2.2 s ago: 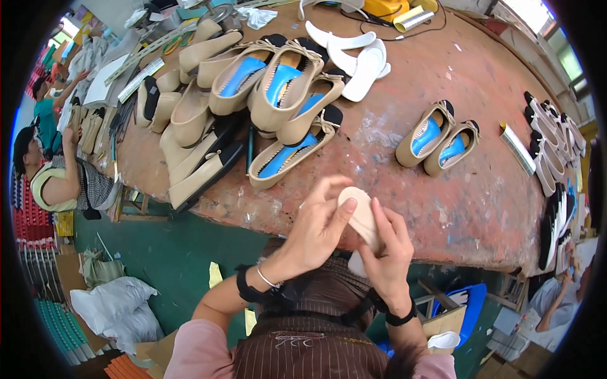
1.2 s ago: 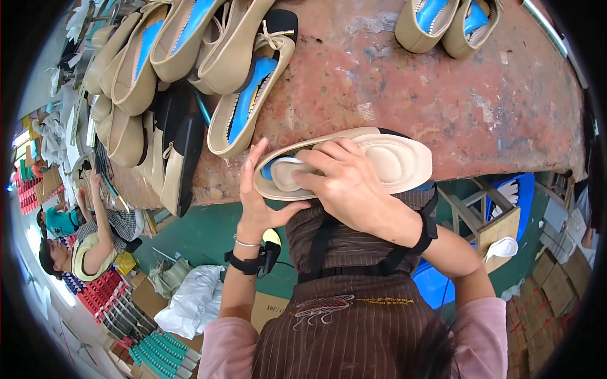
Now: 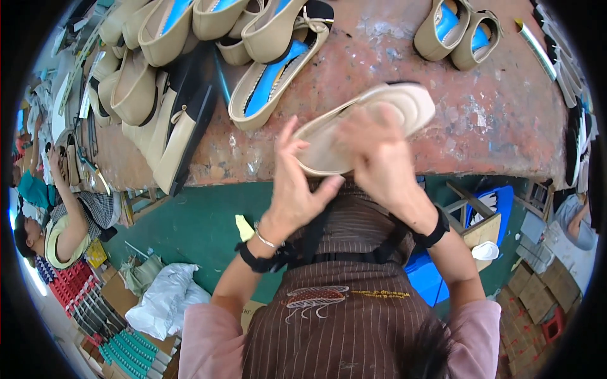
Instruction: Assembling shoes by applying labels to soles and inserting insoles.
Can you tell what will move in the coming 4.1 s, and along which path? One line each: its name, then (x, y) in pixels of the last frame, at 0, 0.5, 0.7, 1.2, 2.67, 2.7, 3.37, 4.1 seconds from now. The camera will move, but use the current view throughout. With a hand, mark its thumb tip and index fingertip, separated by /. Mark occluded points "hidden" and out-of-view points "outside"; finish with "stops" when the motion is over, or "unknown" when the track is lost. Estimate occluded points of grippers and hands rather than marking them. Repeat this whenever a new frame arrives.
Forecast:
beige flat shoe with black toe and bow: (356, 131) (387, 111) (386, 117) (385, 109) hidden hidden hidden hidden
beige flat shoe with black toe and bow: (273, 24) (273, 24) (273, 24) (273, 24) (329, 24) (341, 38) (344, 131) (353, 139)
beige insole with white underside: (362, 128) (385, 145) (376, 133) (378, 117) hidden hidden hidden hidden
beige insole with white underside: outside outside outside outside (541, 103) (538, 117) (378, 137) (357, 138)
left hand: (330, 168)/(310, 143) (363, 195)/(367, 160) (365, 198)/(370, 158) (361, 194)/(364, 169) (292, 74)/(284, 68) (296, 96)/(286, 93) (325, 174)/(273, 113) (305, 156)/(296, 119)
right hand: (362, 144)/(351, 127) (387, 158)/(383, 131) (386, 116)/(380, 85) (382, 132)/(392, 97) (551, 71)/(518, 46) (544, 87)/(512, 63) (344, 159)/(329, 142) (307, 167)/(287, 148)

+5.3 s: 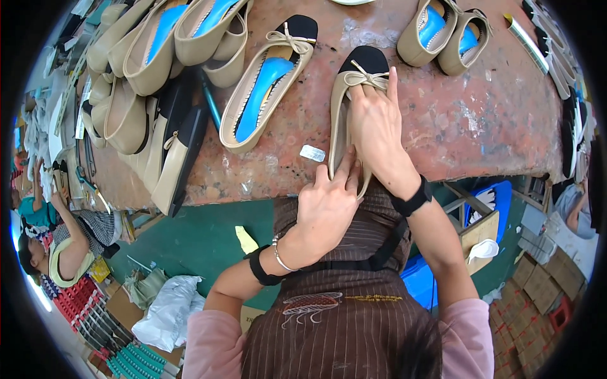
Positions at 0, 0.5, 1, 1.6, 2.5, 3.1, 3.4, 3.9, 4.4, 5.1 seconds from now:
beige flat shoe with black toe and bow: (358, 118) (361, 115) (162, 114) hidden hidden hidden hidden hidden hidden hidden
beige flat shoe with black toe and bow: (209, 24) (209, 24) (209, 24) (209, 24) (326, 153) (329, 152) (330, 153) (337, 130) (344, 119) (348, 114)
beige insole with white underside: (349, 137) (357, 121) hidden hidden hidden hidden hidden hidden hidden hidden
beige insole with white underside: outside outside outside outside (346, 158) (337, 161) (340, 156) (341, 125) stops
left hand: (349, 200)/(348, 173) (353, 202)/(352, 174) (162, 250)/(129, 212) (221, 51)/(207, 28) (308, 202)/(248, 168) (309, 209)/(257, 151) (277, 177)/(271, 169) (336, 190)/(313, 159) (352, 198)/(344, 170) (355, 197)/(347, 169)
right hand: (358, 117)/(354, 83) (356, 132)/(358, 97) outside outside (312, 188)/(299, 176) (296, 195)/(279, 183) (300, 191)/(286, 178) (364, 88)/(363, 70) (350, 117)/(339, 90) (347, 116)/(350, 103)

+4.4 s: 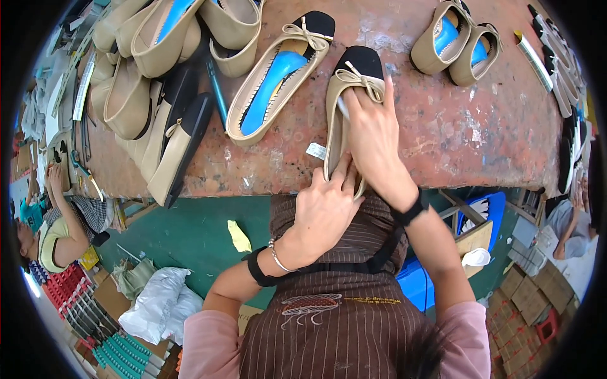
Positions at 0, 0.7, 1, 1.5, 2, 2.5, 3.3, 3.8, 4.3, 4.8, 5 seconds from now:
beige flat shoe with black toe and bow: (353, 118) (356, 115) (302, 134) (76, 59) hidden hidden hidden hidden hidden hidden hidden
beige flat shoe with black toe and bow: (441, 36) (441, 36) (441, 36) (441, 36) (441, 36) (417, 59) (337, 149) (344, 148) (343, 151) (356, 113) (359, 104)
beige insole with white underside: (345, 128) (348, 126) (302, 129) hidden hidden hidden hidden hidden hidden hidden hidden
beige insole with white underside: outside outside outside outside hidden (528, 171) (356, 144) (352, 150) (346, 153) (353, 114) (361, 142)
left hand: (353, 197)/(347, 169) (357, 197)/(350, 168) (279, 225)/(280, 198) (80, 93)/(72, 80) (429, 95)/(441, 57) (388, 92)/(380, 85) (315, 195)/(252, 147) (318, 202)/(259, 139) (287, 167)/(281, 157) (355, 192)/(352, 164) (354, 194)/(348, 171)
right hand: (357, 116)/(348, 89) (354, 116)/(356, 103) (381, 91)/(353, 69) outside unknown

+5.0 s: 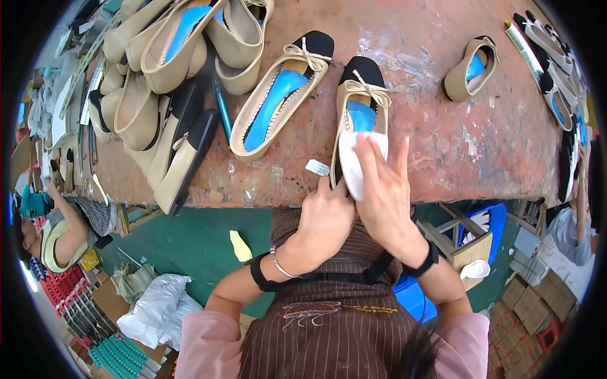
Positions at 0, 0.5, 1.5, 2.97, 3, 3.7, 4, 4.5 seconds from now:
beige flat shoe with black toe and bow: (360, 123) (362, 131) (91, 81) hidden hidden hidden hidden hidden
beige flat shoe with black toe and bow: (182, 40) (182, 40) (182, 40) (337, 163) (334, 163) (340, 165) (347, 169) (346, 165)
beige insole with white underside: (360, 161) (353, 144) hidden hidden hidden hidden hidden hidden
beige insole with white underside: outside outside outside (439, 160) (423, 164) (350, 172) (355, 173) (352, 168)
left hand: (354, 210)/(349, 188) (357, 207)/(355, 190) (97, 220)/(66, 183) (292, 195)/(288, 182) (296, 198)/(289, 177) (322, 213)/(264, 157) (318, 209)/(298, 161) (305, 183)/(292, 168)
right hand: (363, 167)/(360, 149) (365, 137)/(370, 104) outside (445, 170)/(440, 146) (420, 177)/(412, 158) (312, 194)/(301, 179) (316, 207)/(298, 194) (341, 191)/(323, 175)

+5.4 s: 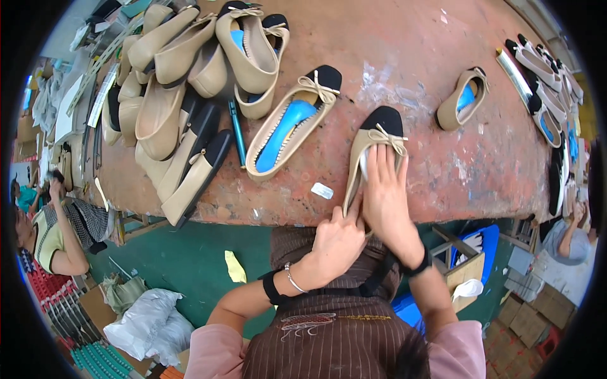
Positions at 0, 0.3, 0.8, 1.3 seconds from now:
beige flat shoe with black toe and bow: (373, 166) (372, 169) (368, 163) (116, 81)
left hand: (359, 236)/(357, 208) (362, 237)/(356, 213) (364, 235)/(361, 203) (119, 198)/(101, 174)
right hand: (368, 186)/(371, 153) (372, 176)/(377, 145) (367, 159)/(373, 148) (373, 13)/(361, 4)

